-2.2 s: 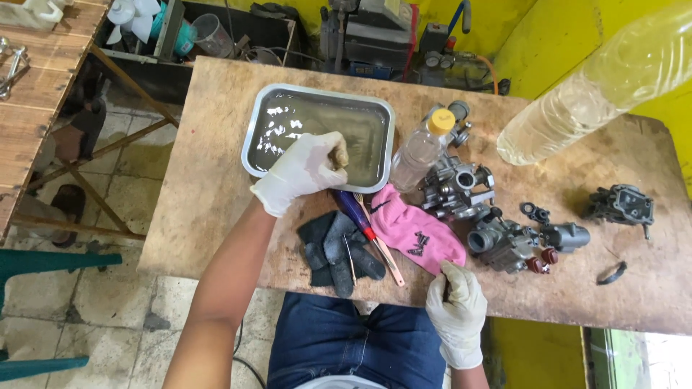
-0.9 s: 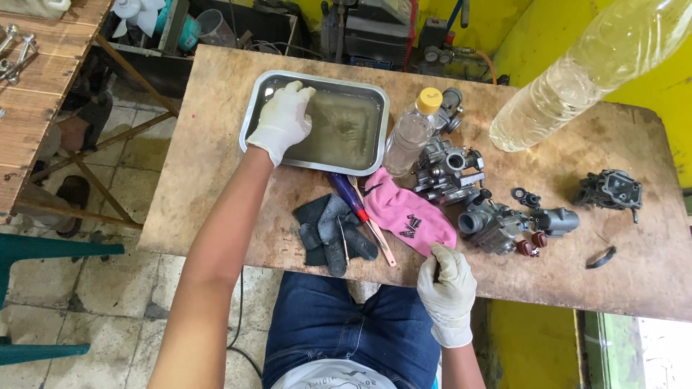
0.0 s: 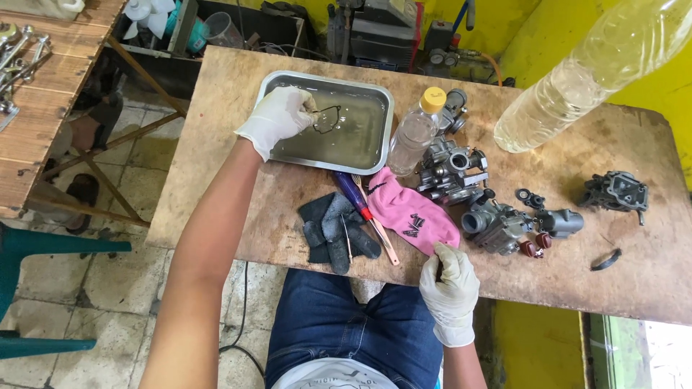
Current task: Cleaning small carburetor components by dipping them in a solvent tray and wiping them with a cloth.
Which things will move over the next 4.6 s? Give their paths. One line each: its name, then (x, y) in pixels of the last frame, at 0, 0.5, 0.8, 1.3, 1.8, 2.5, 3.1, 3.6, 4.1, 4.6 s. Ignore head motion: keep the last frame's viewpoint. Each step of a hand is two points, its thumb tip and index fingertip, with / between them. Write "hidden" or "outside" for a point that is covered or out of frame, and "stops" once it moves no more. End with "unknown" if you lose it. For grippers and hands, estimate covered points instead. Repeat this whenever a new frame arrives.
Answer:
thin black rubber gasket: (325, 119) (327, 135) (303, 147) (301, 166) (297, 184) stops
left hand: (312, 117)/(310, 119) (315, 139)/(315, 141) (297, 150)/(295, 149) (288, 154)/(295, 158) (291, 180)/(296, 172) (289, 170)/(287, 157) (291, 141)/(289, 143) (328, 148)/(318, 154) (345, 128)/(333, 137) (346, 127)/(351, 110)

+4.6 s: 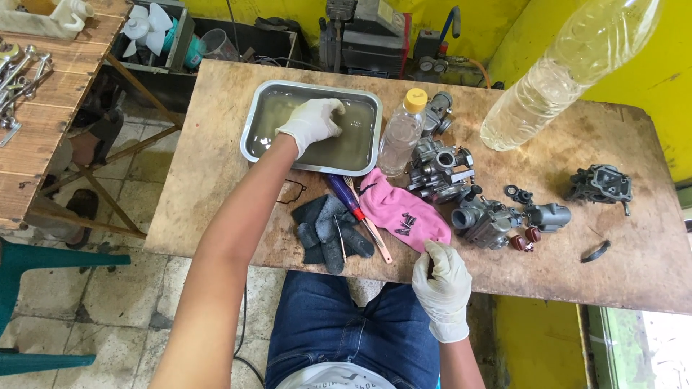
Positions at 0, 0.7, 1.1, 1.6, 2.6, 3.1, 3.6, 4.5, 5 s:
left hand: (337, 132)/(342, 115) (343, 133)/(347, 133) (342, 139)/(347, 141) (389, 190)/(391, 191) (348, 165)/(348, 162) (359, 162)/(361, 155) (361, 152)/(369, 119) (346, 165)/(344, 116) (332, 166)/(322, 109)

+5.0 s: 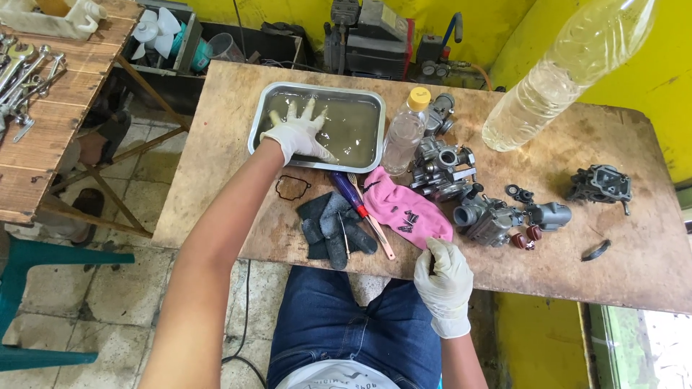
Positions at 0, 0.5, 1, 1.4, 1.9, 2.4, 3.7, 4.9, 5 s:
left hand: (336, 164)/(327, 109) (328, 157)/(295, 114) (310, 153)/(298, 153) (314, 151)/(311, 151) (350, 160)/(359, 139) (355, 156)/(354, 119) (327, 145)/(299, 133) (338, 156)/(328, 152) (340, 149)/(332, 148)

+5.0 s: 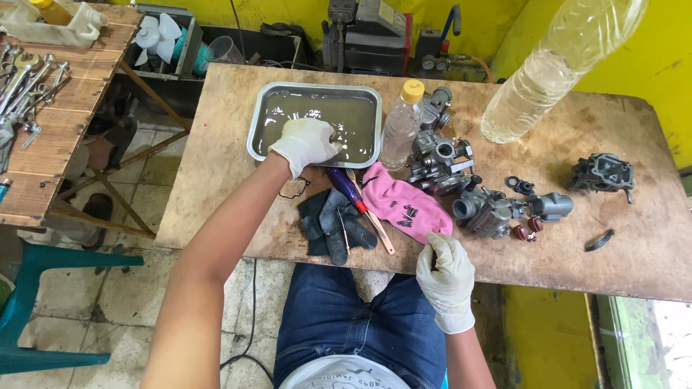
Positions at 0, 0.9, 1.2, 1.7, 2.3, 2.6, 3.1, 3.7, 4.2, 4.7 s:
left hand: (337, 145)/(330, 144) (329, 96)/(324, 106) (330, 94)/(324, 103) (330, 97)/(321, 104) (323, 111)/(326, 105) (318, 118)/(323, 109) (304, 113)/(308, 107) (348, 148)/(354, 130) (369, 209)/(379, 168) (381, 197)/(366, 183)
right hand: (430, 244)/(427, 237) (428, 245)/(426, 239) (428, 244)/(426, 238) (429, 245)/(427, 238) (428, 245)/(426, 238) (429, 244)/(426, 238) (430, 245)/(428, 238) (423, 247)/(448, 235) (430, 244)/(440, 238) (444, 244)/(447, 240)

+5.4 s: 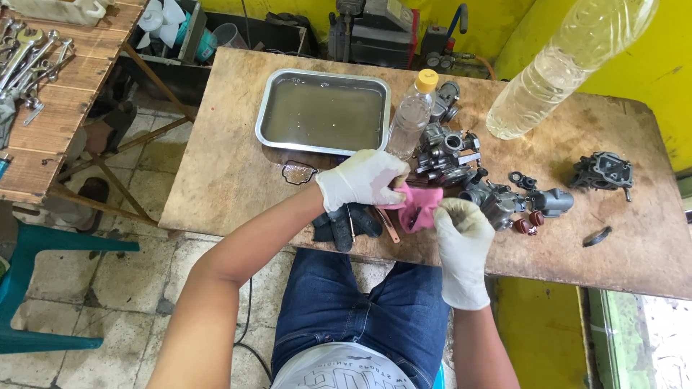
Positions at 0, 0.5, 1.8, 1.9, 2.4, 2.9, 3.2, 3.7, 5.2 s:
pink sock cloth: (416, 205) (401, 196) (420, 177) (418, 180) (413, 189) (404, 197) (420, 193) (424, 193) (404, 197)
left hand: (403, 202)/(393, 186) (409, 171)/(417, 173) (426, 169)/(424, 156) (424, 177)/(422, 163) (407, 177)/(407, 168) (409, 186)/(408, 186) (429, 186)/(426, 193) (431, 186)/(427, 196) (412, 196)/(400, 186)
right hand: (432, 207)/(438, 203) (394, 205)/(418, 180) (427, 178)/(428, 180) (435, 173)/(426, 201) (431, 189)/(427, 190) (415, 185)/(420, 161) (431, 173)/(432, 150) (450, 157)/(429, 162) (413, 192)/(410, 180)

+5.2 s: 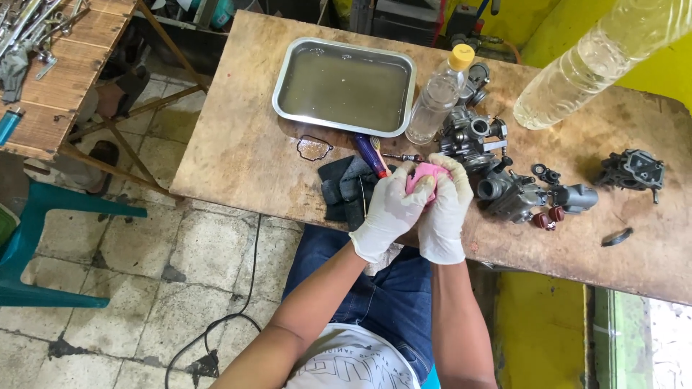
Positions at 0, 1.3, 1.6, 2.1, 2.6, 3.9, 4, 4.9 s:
pink sock cloth: (426, 179) (427, 188) (432, 199) (434, 188) (430, 186) (423, 180) stops
left hand: (434, 179)/(421, 169) (440, 186)/(432, 176) (425, 184)/(422, 178) (401, 159)/(396, 156) (396, 156)/(391, 154) (397, 159)/(396, 156) (397, 160)/(397, 156) (332, 157)/(337, 155)
right hand: (436, 175)/(433, 162) (416, 204)/(439, 185) (442, 210)/(445, 187) (469, 230)/(467, 211) (443, 231)/(439, 219) (456, 206)/(458, 191) (456, 204)/(460, 190) (463, 189)/(463, 191)

